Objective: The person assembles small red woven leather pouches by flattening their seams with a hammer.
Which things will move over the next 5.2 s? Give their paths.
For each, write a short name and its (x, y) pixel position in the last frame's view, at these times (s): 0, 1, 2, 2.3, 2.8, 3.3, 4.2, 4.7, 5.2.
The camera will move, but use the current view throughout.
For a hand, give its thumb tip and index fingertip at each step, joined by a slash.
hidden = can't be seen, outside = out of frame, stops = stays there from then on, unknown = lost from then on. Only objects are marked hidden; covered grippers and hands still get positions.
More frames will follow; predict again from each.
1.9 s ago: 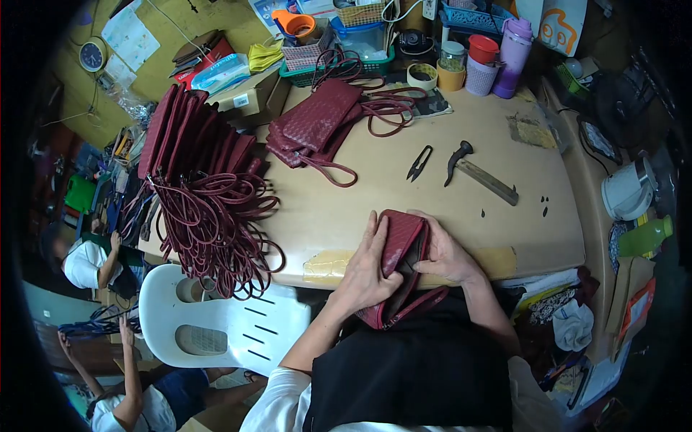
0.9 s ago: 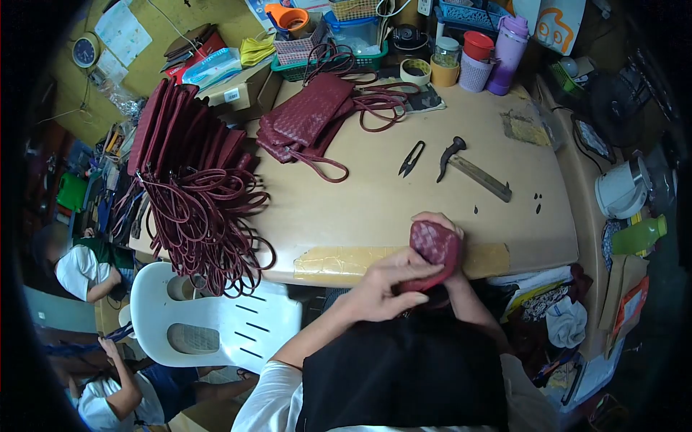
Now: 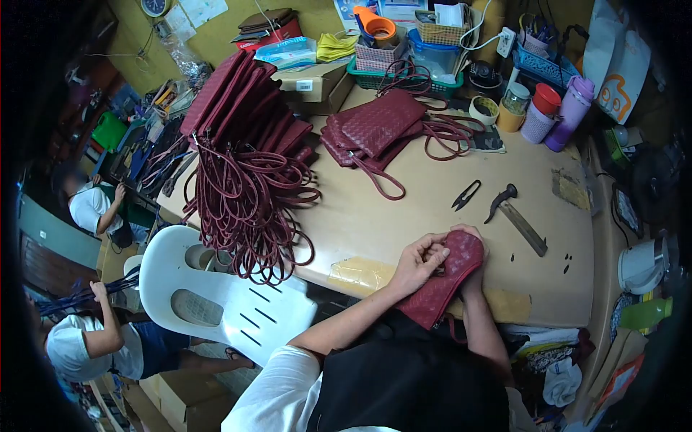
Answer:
left hand: (448, 252)/(447, 239) (447, 234)/(443, 219) (446, 237)/(447, 221) (440, 231)/(445, 224) (440, 231)/(445, 226) (443, 233)/(447, 226) (446, 233)/(443, 240) (449, 242)/(451, 223) (449, 239)/(450, 223)
right hand: (458, 239)/(455, 231) (454, 217)/(448, 214) (455, 220)/(451, 219) (455, 222)/(449, 220) (453, 220)/(451, 216) (453, 224)/(452, 222) (457, 220)/(452, 219) (462, 220)/(456, 220) (461, 220)/(458, 220)

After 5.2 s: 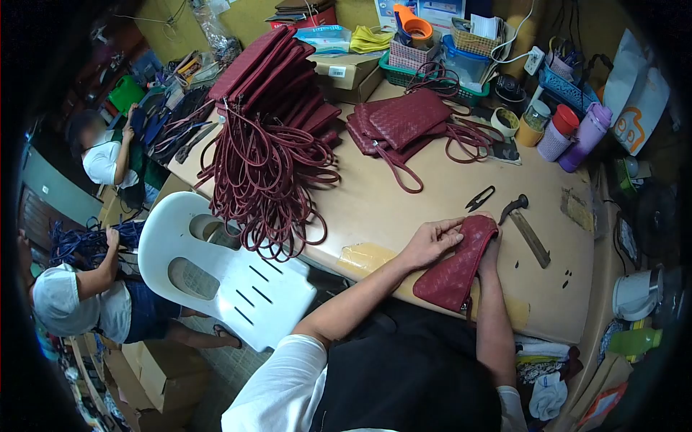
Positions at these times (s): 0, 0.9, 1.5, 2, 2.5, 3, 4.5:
left hand: (461, 237)/(463, 223) (462, 235)/(454, 246) (461, 236)/(450, 248) (457, 225)/(457, 241) (454, 223)/(452, 234) (456, 225)/(454, 232) (452, 221)/(453, 229)

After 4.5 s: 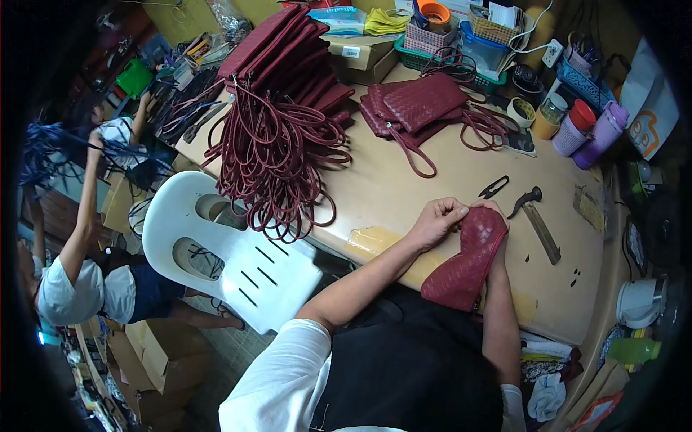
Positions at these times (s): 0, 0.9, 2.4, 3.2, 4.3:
left hand: (465, 209)/(465, 217) (468, 212)/(466, 217) (476, 207)/(480, 204) (473, 204)/(474, 208) (478, 217)/(471, 222)

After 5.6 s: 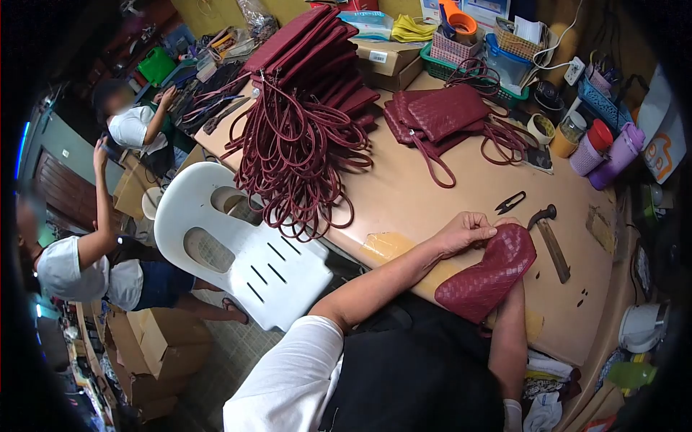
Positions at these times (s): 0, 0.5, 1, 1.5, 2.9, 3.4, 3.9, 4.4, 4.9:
left hand: (494, 231)/(487, 235) (490, 225)/(484, 230) (493, 226)/(486, 236) (496, 235)/(502, 216) (489, 218)/(488, 217) (489, 221)/(486, 227) (490, 226)/(484, 231) (491, 225)/(488, 229) (492, 234)/(491, 231)
right hand: (494, 231)/(494, 226) (495, 228)/(493, 223) (490, 229)/(493, 223) (506, 226)/(506, 217) (497, 225)/(497, 214) (496, 228)/(496, 218) (500, 225)/(498, 218) (500, 224)/(501, 220) (496, 232)/(495, 227)

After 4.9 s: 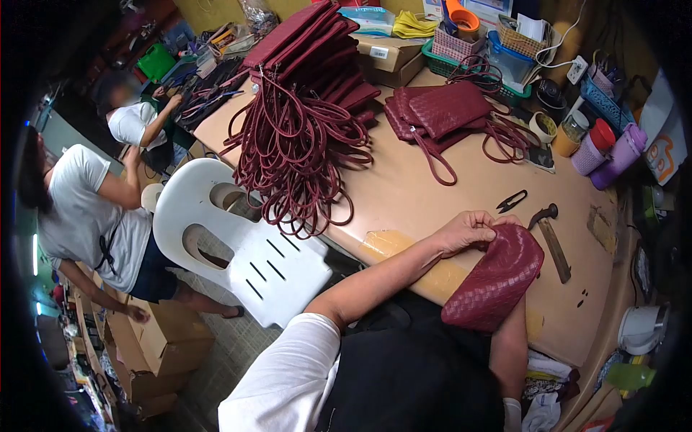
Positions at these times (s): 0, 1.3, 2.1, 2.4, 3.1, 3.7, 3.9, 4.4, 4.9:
red woven leather pouch with wrist strap: (496, 280) (491, 265) (501, 279) (489, 281) (476, 248) (492, 239) (490, 239) (482, 263) (473, 248)
left hand: (493, 233)/(492, 230) (492, 225)/(496, 236) (498, 244)/(507, 216) (492, 223)/(490, 226) (461, 179)/(468, 185) (484, 256)/(486, 226) (471, 226)/(481, 227) (501, 255)/(493, 233) (475, 255)/(477, 247)
right hand: (497, 231)/(496, 225) (514, 223)/(509, 217) (498, 228)/(495, 221) (481, 225)/(480, 220) (503, 223)/(490, 224) (506, 222)/(499, 221) (502, 223)/(501, 221) (474, 292)/(489, 224) (476, 247)/(478, 236)

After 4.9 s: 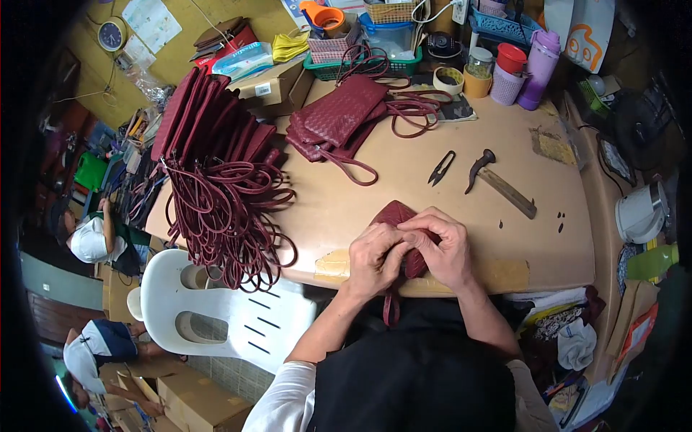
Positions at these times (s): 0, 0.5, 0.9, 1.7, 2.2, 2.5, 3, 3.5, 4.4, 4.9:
red woven leather pouch with wrist strap: (402, 240) (412, 235) (408, 233) (412, 216) (410, 255) (423, 244) (433, 253) (428, 228) (421, 242) (416, 246)
left hand: (410, 244)/(408, 236) (375, 231)/(374, 199) (365, 242)/(377, 210) (420, 232)/(419, 217) (390, 278)/(402, 263) (398, 265)/(397, 249) (389, 272)/(376, 259) (365, 256)/(378, 248) (471, 253)/(479, 239) (469, 228)/(467, 222)
right hand: (401, 239)/(403, 227) (468, 200)/(464, 178) (463, 237)/(443, 217) (447, 250)/(436, 231) (459, 251)/(457, 232) (453, 262)/(462, 252) (480, 272)/(486, 254) (489, 265)/(496, 260) (483, 266)/(487, 261) (476, 237)/(483, 235)

